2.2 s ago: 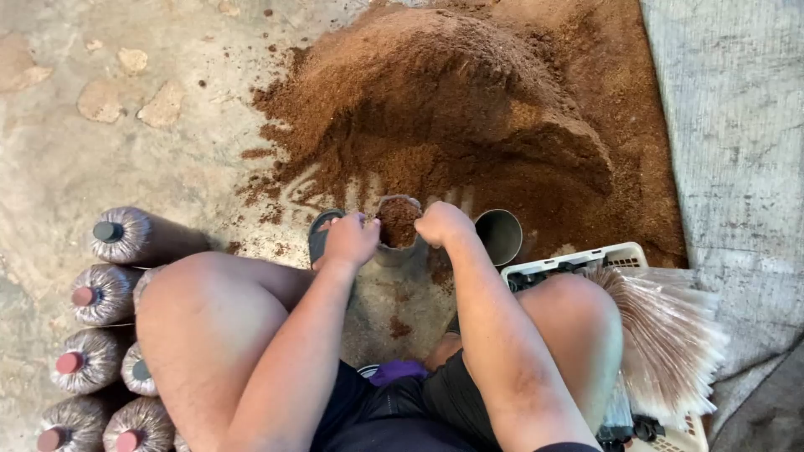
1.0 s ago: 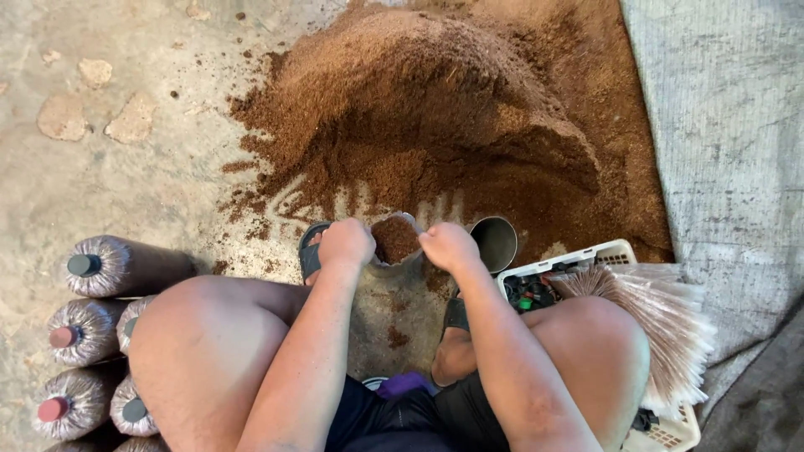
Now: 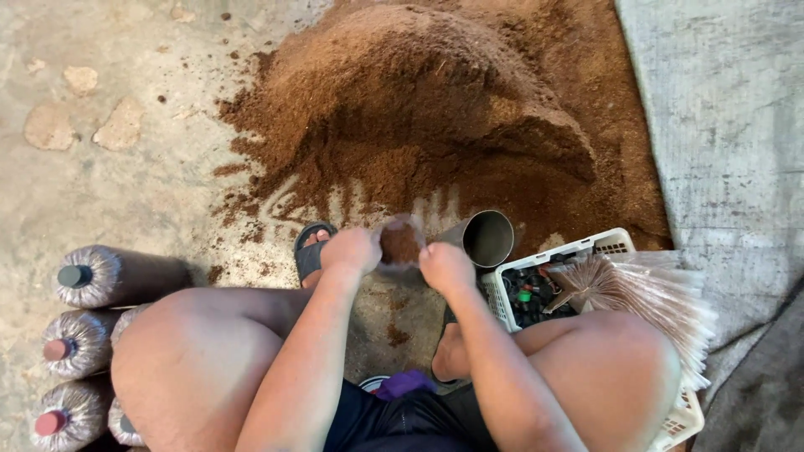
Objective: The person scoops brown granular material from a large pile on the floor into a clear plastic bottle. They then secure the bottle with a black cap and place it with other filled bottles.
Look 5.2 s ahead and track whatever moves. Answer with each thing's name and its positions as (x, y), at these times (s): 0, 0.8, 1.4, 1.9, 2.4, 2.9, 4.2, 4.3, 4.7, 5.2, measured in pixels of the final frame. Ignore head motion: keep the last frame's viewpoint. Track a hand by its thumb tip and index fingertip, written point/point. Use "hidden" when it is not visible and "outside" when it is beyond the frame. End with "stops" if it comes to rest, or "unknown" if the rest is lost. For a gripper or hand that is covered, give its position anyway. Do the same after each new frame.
clear plastic bag of brown sawdust: (400, 246) (399, 249) (399, 259) (396, 255) (405, 259) (406, 255) (399, 251) (399, 249) (411, 232) (396, 255)
left hand: (381, 240)/(367, 250) (373, 247)/(358, 253) (396, 286)/(391, 255) (395, 258)/(395, 256) (401, 254)/(398, 256) (397, 249)/(396, 254) (399, 241)/(401, 242) (398, 233)/(401, 241) (417, 214)/(416, 218) (398, 244)/(393, 249)
right hand: (426, 256)/(429, 268) (427, 256)/(434, 269) (406, 237)/(404, 227) (401, 248)/(392, 244) (408, 253)/(398, 245) (400, 259)/(409, 228) (404, 244)/(403, 246) (403, 239)/(402, 241) (426, 213)/(418, 223) (401, 246)/(405, 254)

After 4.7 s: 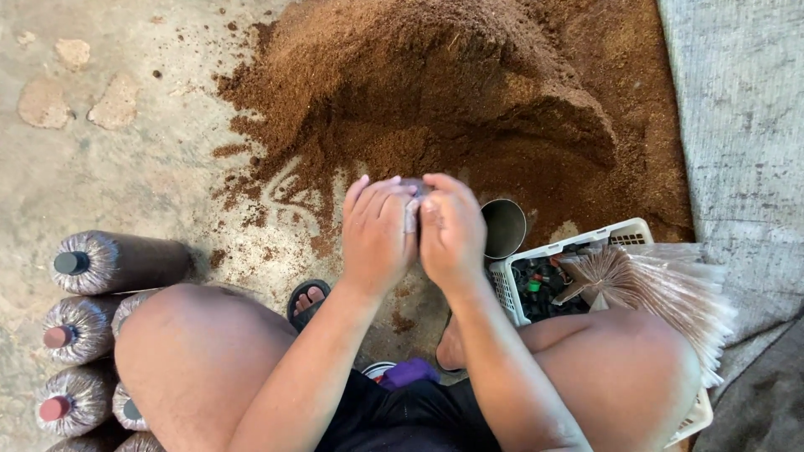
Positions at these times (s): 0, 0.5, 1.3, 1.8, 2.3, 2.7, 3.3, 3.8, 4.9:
clear plastic bag of brown sawdust: (412, 216) (397, 237) (398, 232) (392, 233) (396, 237) (397, 240) (400, 244) (394, 243) (401, 237)
left hand: (418, 197)/(418, 201) (399, 227)/(394, 232) (398, 218)/(396, 215) (397, 222)/(352, 219) (386, 228)/(367, 211) (388, 248)/(373, 222) (387, 252)/(377, 221) (395, 254)/(394, 254) (395, 238)/(392, 239)
right hand: (428, 197)/(419, 206) (403, 228)/(406, 237) (407, 216)/(409, 233) (405, 220)/(404, 214) (409, 241)/(420, 219) (418, 236)/(421, 241) (421, 241)/(421, 217) (397, 233)/(392, 229) (403, 243)/(398, 230)

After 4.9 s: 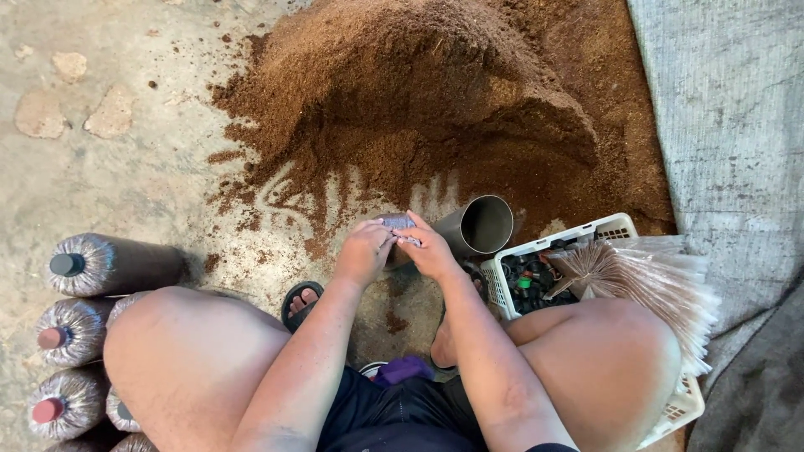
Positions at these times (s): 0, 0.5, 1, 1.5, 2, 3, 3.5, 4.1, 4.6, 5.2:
left hand: (392, 241)/(388, 241) (398, 244)/(386, 216) (398, 209)/(402, 212) (400, 221)/(403, 218) (396, 228)/(392, 233) (392, 232)/(385, 232) (369, 228)/(372, 209) (379, 277)/(378, 244) (393, 246)/(398, 256) (397, 245)/(398, 234)
right hand: (400, 245)/(394, 233) (402, 238)/(397, 232) (405, 209)/(397, 213) (407, 221)/(413, 199) (397, 224)/(396, 230) (400, 229)/(397, 232) (419, 244)/(428, 208) (392, 275)/(417, 213) (390, 267)/(401, 211) (396, 261)/(391, 231)

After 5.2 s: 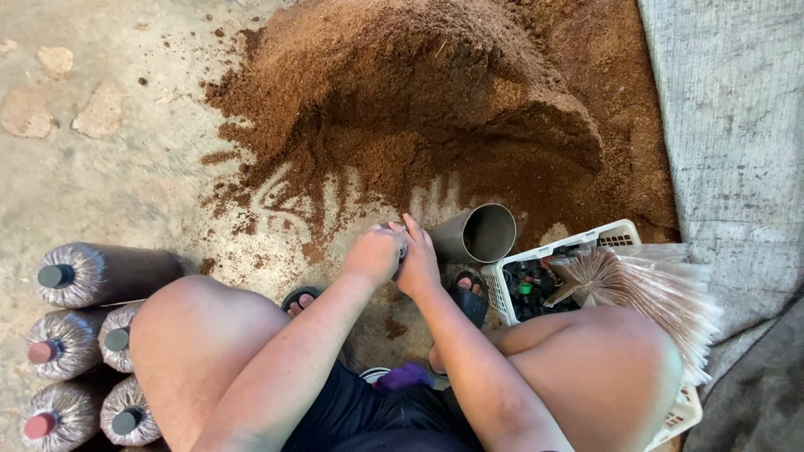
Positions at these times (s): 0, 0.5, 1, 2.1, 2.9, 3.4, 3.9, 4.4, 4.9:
clear plastic bag of brown sawdust: (398, 251) (389, 248) (393, 250) (392, 250) (391, 234) (391, 240) (385, 219) (386, 238) (396, 238)
left hand: (397, 248)/(397, 236) (378, 267)/(385, 234) (386, 248)/(387, 250) (394, 249)/(393, 251) (342, 195)/(355, 207) (362, 204)/(364, 211) (337, 189)/(349, 189) (375, 211)/(371, 213) (386, 220)/(379, 233)
right hand: (396, 264)/(390, 234) (382, 263)/(388, 225) (393, 259)/(390, 224) (391, 252)/(384, 222) (408, 210)/(398, 196) (392, 234)/(382, 225) (408, 196)/(382, 198) (391, 236)/(385, 229) (387, 238)/(413, 202)

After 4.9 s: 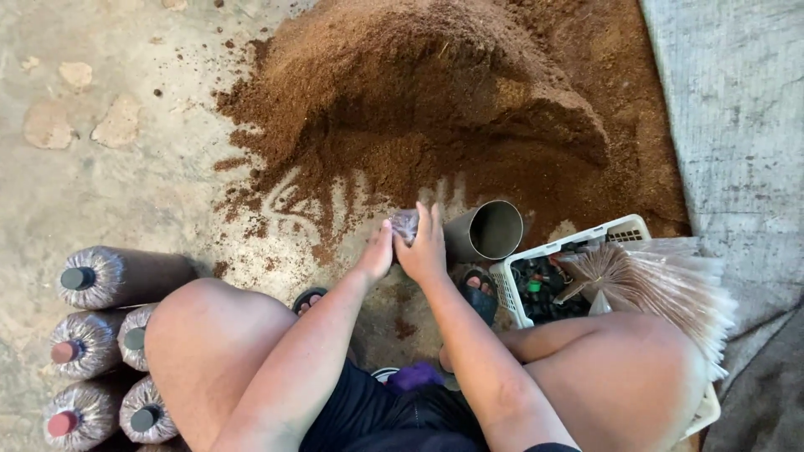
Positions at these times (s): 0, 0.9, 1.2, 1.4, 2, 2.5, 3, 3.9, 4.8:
clear plastic bag of brown sawdust: (403, 234) (407, 237) (408, 238) (406, 238) (406, 240) (405, 241) (400, 243) (405, 215) (408, 210)
left hand: (393, 215)/(387, 229) (379, 232)/(391, 213) (391, 269)/(393, 247) (405, 265)/(405, 251) (403, 236)/(409, 236) (403, 231)/(407, 230) (402, 217)/(395, 211) (353, 179)/(350, 183) (358, 183)/(354, 188)
right hand: (394, 234)/(419, 198) (395, 260)/(432, 210) (395, 262)/(430, 207) (393, 265)/(417, 203) (403, 255)/(397, 209) (398, 246)/(395, 212) (400, 244)/(391, 216) (411, 209)/(400, 205) (429, 199)/(418, 204)

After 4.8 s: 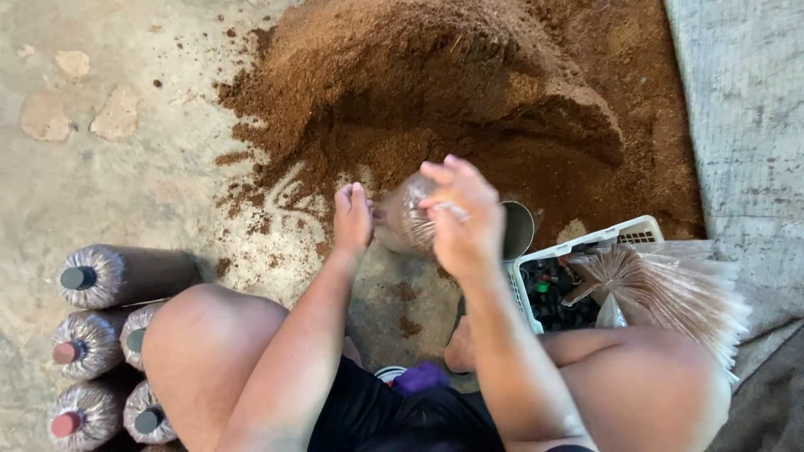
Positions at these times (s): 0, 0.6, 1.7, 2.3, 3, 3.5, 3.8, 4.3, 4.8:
clear plastic bag of brown sawdust: (413, 216) (399, 230) (408, 233) (409, 236) stops
left hand: (361, 184)/(356, 188) (386, 208)/(373, 221) (399, 226)/(388, 206) (412, 257)/(412, 231) (396, 237)/(401, 240) (402, 228)/(401, 227) (389, 247)/(395, 241) (407, 242)/(409, 242) (372, 211)/(371, 198)
right hand: (436, 204)/(424, 210) (398, 227)/(397, 232) (394, 261)/(424, 209) (396, 259)/(419, 200) (407, 260)/(396, 209) (396, 254)/(394, 213) (393, 254)/(394, 211) (401, 241)/(392, 211) (408, 231)/(395, 220)

